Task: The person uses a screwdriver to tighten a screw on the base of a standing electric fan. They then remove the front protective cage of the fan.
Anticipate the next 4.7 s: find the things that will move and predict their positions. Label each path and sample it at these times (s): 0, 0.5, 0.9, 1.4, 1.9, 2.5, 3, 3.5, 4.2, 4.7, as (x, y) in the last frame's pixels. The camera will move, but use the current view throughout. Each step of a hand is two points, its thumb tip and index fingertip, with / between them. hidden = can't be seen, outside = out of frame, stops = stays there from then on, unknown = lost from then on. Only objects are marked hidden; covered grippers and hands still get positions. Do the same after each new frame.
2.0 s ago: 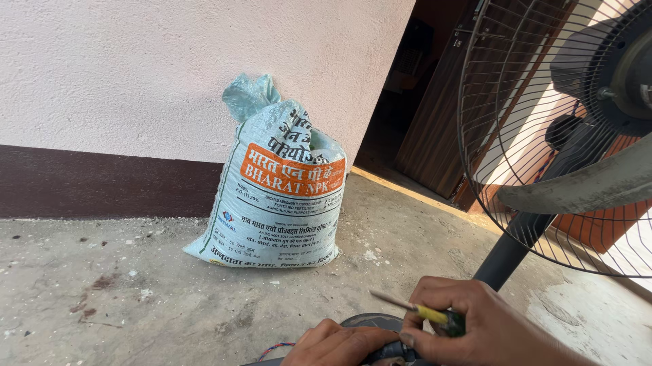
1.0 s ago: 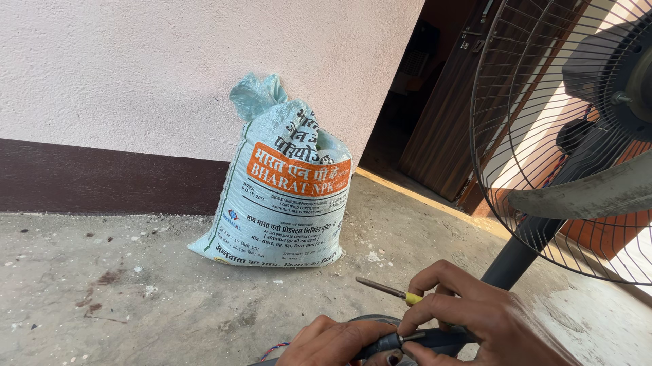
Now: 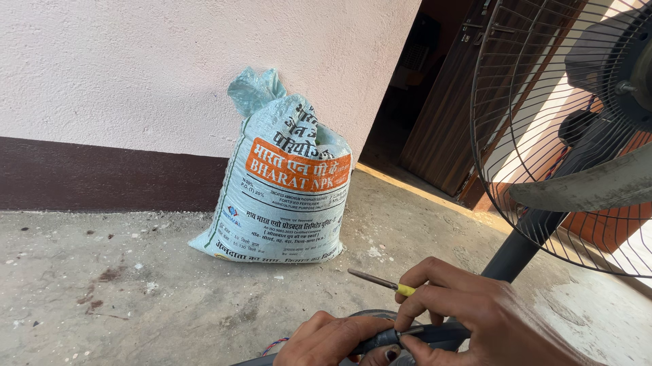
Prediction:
green and yellow screwdriver: (406, 291) (413, 293) (411, 306) (418, 303) (412, 312) (410, 297) (415, 301) (423, 301) (408, 305) (415, 305)
gray plastic fan guard ring: (387, 338) (388, 339) (389, 342) (392, 342) (393, 354) (392, 347) (396, 347) (395, 344) (396, 355) (398, 350)
left hand: (394, 351)/(385, 326) (390, 353)/(383, 324) (391, 356)/(383, 329) (394, 356)/(387, 330) (396, 358)/(392, 343) (391, 365)/(388, 335) (393, 359)/(390, 336) stops
right hand: (408, 345)/(406, 327) (418, 345)/(411, 330) (412, 346)/(414, 329) (416, 351)/(409, 338) (419, 358)/(415, 332) (425, 351)/(426, 340) (415, 349)/(417, 335) (412, 351)/(411, 335) (417, 356)/(427, 352) (419, 356)/(422, 342)

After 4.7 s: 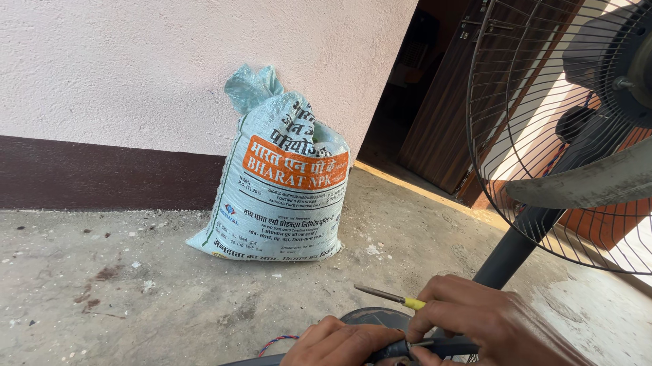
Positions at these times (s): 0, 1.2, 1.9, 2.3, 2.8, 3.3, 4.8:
green and yellow screwdriver: (414, 304) (420, 301) (447, 310) (501, 339) outside outside outside
gray plastic fan guard ring: (396, 349) (398, 343) (402, 344) outside outside outside outside
left hand: (392, 355)/(389, 334) (393, 356)/(391, 333) (410, 364)/(404, 319) outside/(462, 350) outside outside outside
right hand: (417, 355)/(420, 341) (419, 351)/(415, 331) outside/(441, 337) outside/(480, 360) outside outside outside

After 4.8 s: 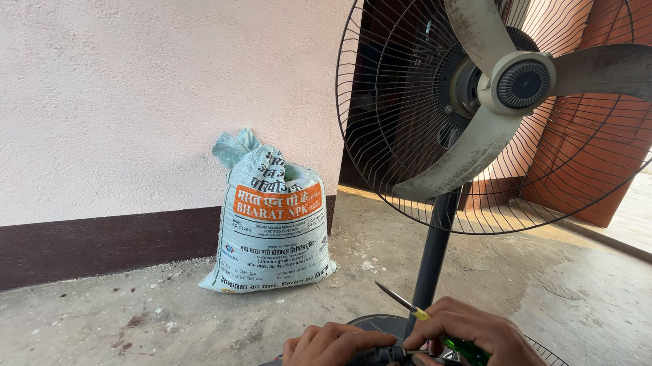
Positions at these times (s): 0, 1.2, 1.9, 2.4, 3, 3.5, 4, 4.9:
green and yellow screwdriver: (422, 315) (406, 313) (399, 324) (394, 318) (378, 330) (392, 319) (393, 314) (415, 333)
gray plastic fan guard ring: (386, 355) (375, 353) (379, 360) (375, 359) (371, 354) (375, 356) (375, 346) outside
left hand: (380, 358)/(381, 343) (380, 359)/(373, 339) outside/(369, 348) outside/(370, 346) (372, 360)/(366, 339) (373, 361)/(367, 343) (372, 355)/(367, 335) outside/(387, 359)
right hand: (418, 356)/(415, 346) (406, 356)/(398, 339) (397, 358)/(397, 349) (394, 358)/(399, 354) outside/(393, 362) (399, 358)/(401, 351) (401, 354)/(397, 340) outside

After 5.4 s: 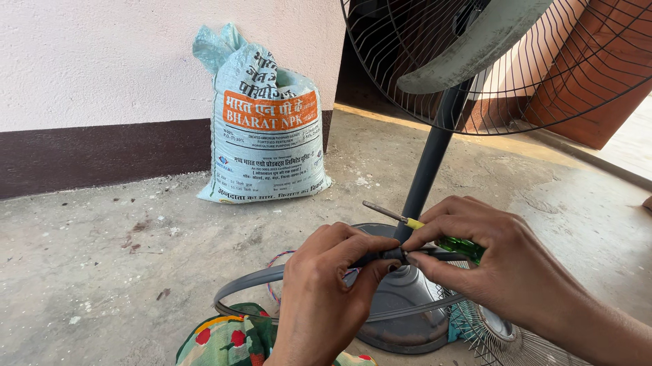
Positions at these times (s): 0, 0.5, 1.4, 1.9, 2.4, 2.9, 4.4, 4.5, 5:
left hand: (387, 267)/(390, 243) (390, 269)/(393, 244) (388, 273)/(391, 248) (391, 274)/(393, 251) (391, 274)/(391, 251) (393, 274)/(393, 251) (391, 278)/(391, 254) (392, 276)/(392, 252) (394, 268)/(377, 256)
right hand: (417, 265)/(417, 253) (420, 268)/(417, 256) (419, 270)/(422, 260) (417, 275)/(415, 261) (420, 275)/(420, 262) (423, 270)/(423, 264) (417, 275)/(419, 263) (418, 278)/(417, 262) (416, 267)/(419, 256)

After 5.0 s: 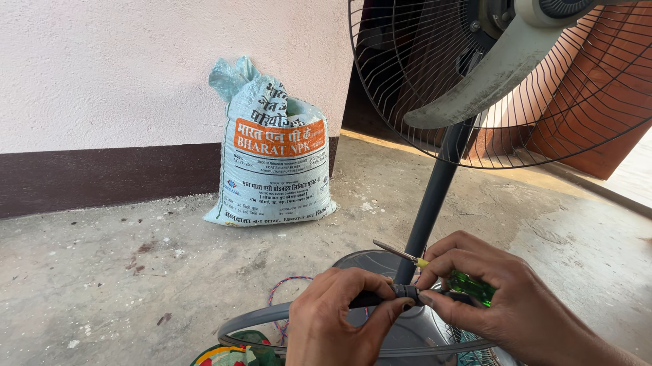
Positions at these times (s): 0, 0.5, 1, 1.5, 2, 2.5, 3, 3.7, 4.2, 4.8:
green and yellow screwdriver: (423, 263) (422, 271) (419, 271) (410, 272) (413, 275) (412, 276) (409, 280) (412, 276) (413, 275) (432, 280)
gray plastic fan guard ring: (403, 292) (403, 300) (400, 300) (400, 303) (400, 304) (401, 309) (397, 308) (399, 309) (401, 308) (409, 309)
left hand: (402, 302)/(385, 290) (405, 312)/(399, 286) (396, 316)/(399, 289) (401, 315)/(396, 292) (398, 316)/(395, 294) (401, 322)/(397, 298) (400, 321)/(396, 296) (402, 319)/(397, 298) (404, 320)/(399, 297) (409, 328)/(415, 284)
right hand: (424, 302)/(427, 290) (426, 309)/(422, 299) (421, 313)/(419, 297) (417, 310)/(423, 300) (421, 314)/(423, 305) (421, 324)/(424, 298) (423, 315)/(425, 304) (429, 316)/(426, 308) (428, 319)/(426, 304) (442, 321)/(437, 307)

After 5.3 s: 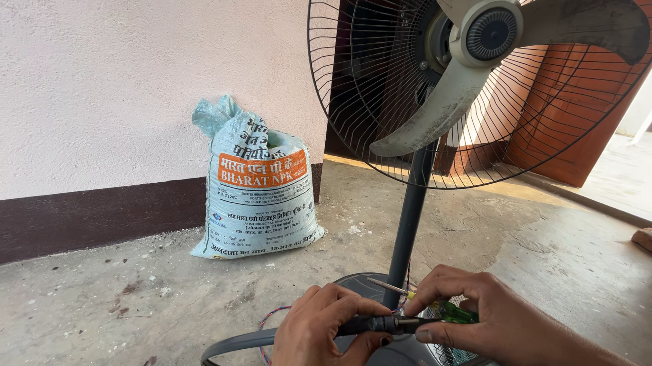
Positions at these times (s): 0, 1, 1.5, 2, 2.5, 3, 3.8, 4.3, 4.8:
green and yellow screwdriver: (412, 295) (410, 291) (421, 290) (460, 290) (435, 299) (423, 301) (407, 287) (401, 290) (398, 280)
gray plastic fan guard ring: (381, 324) (384, 318) (397, 317) (423, 319) (394, 324) (391, 330) (375, 315) (374, 320) (367, 309)
left hand: (378, 342)/(383, 311) (385, 342)/(384, 304) (393, 339)/(383, 306) (424, 340)/(418, 308) (396, 342)/(396, 313) (388, 343)/(384, 317) (370, 338)/(368, 298) (366, 336)/(367, 306) (357, 325)/(359, 290)
right hand: (419, 334)/(412, 312) (416, 317)/(416, 317) (430, 313)/(420, 309) (453, 317)/(444, 317) (433, 339)/(426, 321) (411, 339)/(413, 325) (398, 336)/(388, 307) (393, 343)/(383, 307) (390, 331)/(380, 297)

